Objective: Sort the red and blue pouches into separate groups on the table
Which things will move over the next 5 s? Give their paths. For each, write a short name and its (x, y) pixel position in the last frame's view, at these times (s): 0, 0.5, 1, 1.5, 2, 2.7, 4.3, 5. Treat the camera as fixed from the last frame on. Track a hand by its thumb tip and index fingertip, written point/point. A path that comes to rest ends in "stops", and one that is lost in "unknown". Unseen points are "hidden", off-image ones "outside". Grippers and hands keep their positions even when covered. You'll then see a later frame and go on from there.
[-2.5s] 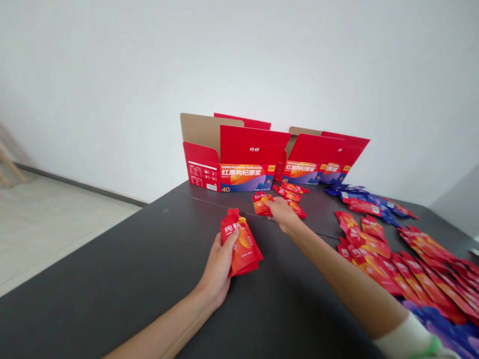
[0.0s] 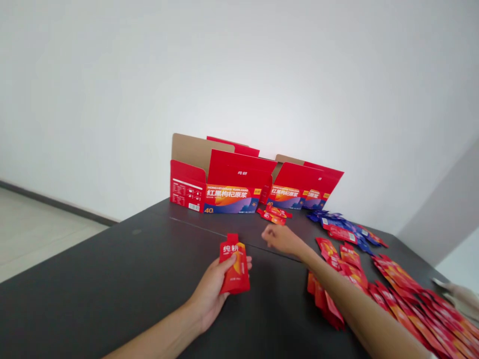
red pouch: (235, 266) (236, 268) (239, 269) (232, 279) (239, 282) (239, 277) (319, 293) (319, 293)
red pouch: (271, 216) (269, 219) (277, 247) (234, 267) (237, 275) (237, 271) (338, 296) (338, 296)
red pouch: (279, 211) (279, 211) (279, 211) (279, 211) (275, 212) (283, 222) (367, 294) (367, 294)
left hand: (238, 255)/(243, 253) (239, 255)/(242, 253) (240, 259)/(243, 255) (244, 255)/(248, 256) (245, 258)/(246, 258) (240, 255)/(243, 254) (308, 269)/(296, 252) (294, 261)/(292, 251)
right hand: (265, 244)/(266, 245) (268, 229)/(277, 221) (275, 258)/(287, 240) (233, 282)/(242, 267) (276, 219)/(279, 211) (276, 230)/(282, 226) (403, 299)/(391, 287) (347, 232)/(349, 237)

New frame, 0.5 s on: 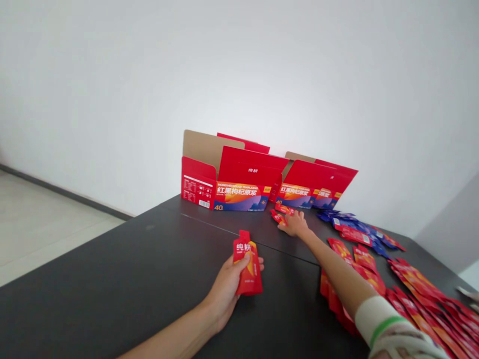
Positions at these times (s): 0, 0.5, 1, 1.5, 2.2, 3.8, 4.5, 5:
red pouch: (248, 266) (250, 267) (244, 277) (251, 280) (251, 275) (335, 297) stops
red pouch: (279, 217) (288, 246) (248, 266) (250, 274) (250, 270) (355, 302) stops
red pouch: (285, 209) (285, 209) (285, 209) (285, 211) (293, 221) (388, 301) stops
red pouch: (357, 236) (357, 236) (357, 236) (357, 236) (357, 236) (357, 236) (366, 236) (306, 264)
left hand: (252, 254)/(254, 251) (253, 257)/(255, 253) (258, 254)/(261, 254) (258, 257)/(258, 257) (253, 253)/(255, 253) (323, 270)/(309, 252) (309, 262)/(306, 251) (327, 246)/(325, 242)
right hand: (278, 228)/(287, 220) (286, 257)/(298, 240) (247, 281)/(254, 266) (286, 218)/(289, 209) (286, 229)/(292, 225) (430, 309)/(415, 295) (362, 234)/(365, 239) (342, 259)/(342, 273)

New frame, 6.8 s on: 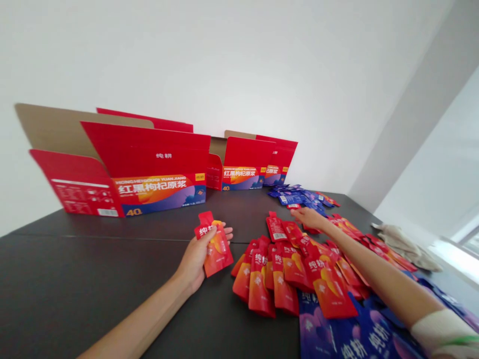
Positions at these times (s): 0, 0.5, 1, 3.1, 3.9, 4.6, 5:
red pouch: (214, 245) (216, 246) (248, 251) (269, 225) (267, 229) stops
red pouch: (295, 207) (304, 207) (318, 206) (272, 225) (268, 228) stops
blue pouch: hidden hidden hidden (301, 206) (292, 205) (269, 207) (254, 236)
left hand: (221, 230)/(224, 225) (222, 229)/(225, 226) (255, 221)/(256, 225) (278, 219)/(273, 215) (234, 249)/(234, 239) (245, 224)/(255, 229) (252, 236)/(252, 225)

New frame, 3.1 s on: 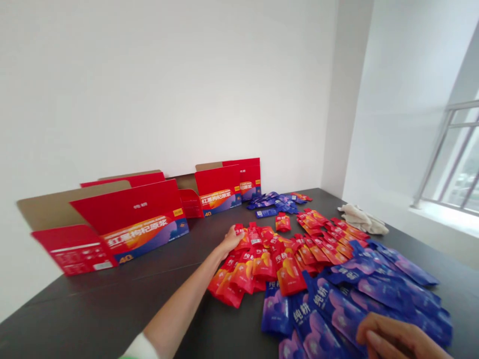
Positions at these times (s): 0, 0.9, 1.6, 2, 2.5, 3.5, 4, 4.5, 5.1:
blue pouch: (266, 212) (264, 213) (229, 223) (221, 250) (215, 249) (220, 248) (213, 249) (207, 245) (209, 279)
blue pouch: hidden hidden hidden hidden (281, 203) (227, 250) (225, 249) (220, 246) (220, 277)
blue pouch: hidden hidden hidden hidden hidden (262, 203) (263, 204) (261, 204) (219, 296)
blue pouch: hidden hidden hidden hidden hidden hidden hidden (252, 218) (273, 217)
left hand: (247, 229)/(246, 226) (209, 265)/(213, 257) (211, 242)/(224, 244) (221, 250)/(224, 240) (217, 249)/(218, 240) (225, 248)/(227, 244) (219, 246)/(221, 242) (216, 246)/(215, 243) (217, 284)/(221, 278)

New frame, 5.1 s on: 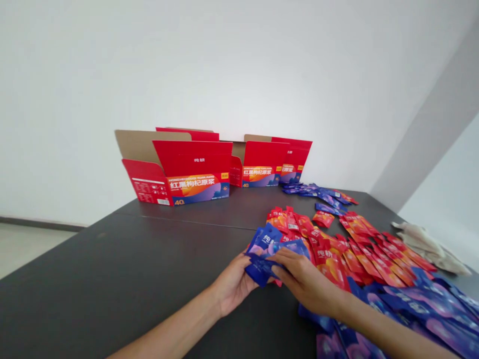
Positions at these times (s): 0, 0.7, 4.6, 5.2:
blue pouch: (269, 265) (300, 257) hidden hidden
blue pouch: (328, 208) (328, 208) (328, 208) (281, 247)
left hand: (262, 252)/(264, 248) (262, 252)/(260, 243) (271, 223)/(277, 228) (292, 222)/(291, 218)
right hand: (274, 269)/(267, 273) (295, 255)/(297, 255) (346, 195)/(340, 193) (306, 206)/(298, 202)

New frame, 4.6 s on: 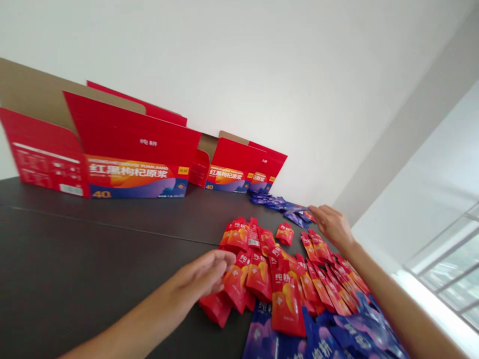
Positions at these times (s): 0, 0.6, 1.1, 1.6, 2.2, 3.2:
blue pouch: (294, 217) (235, 278) (229, 272) (236, 280) (248, 292) (360, 358)
blue pouch: hidden hidden hidden (239, 262) (265, 292) outside
left hand: (229, 245)/(235, 250) (255, 244)/(254, 238) (244, 236)/(241, 233) unknown
right hand: (313, 216)/(307, 213) (274, 225)/(266, 219) unknown

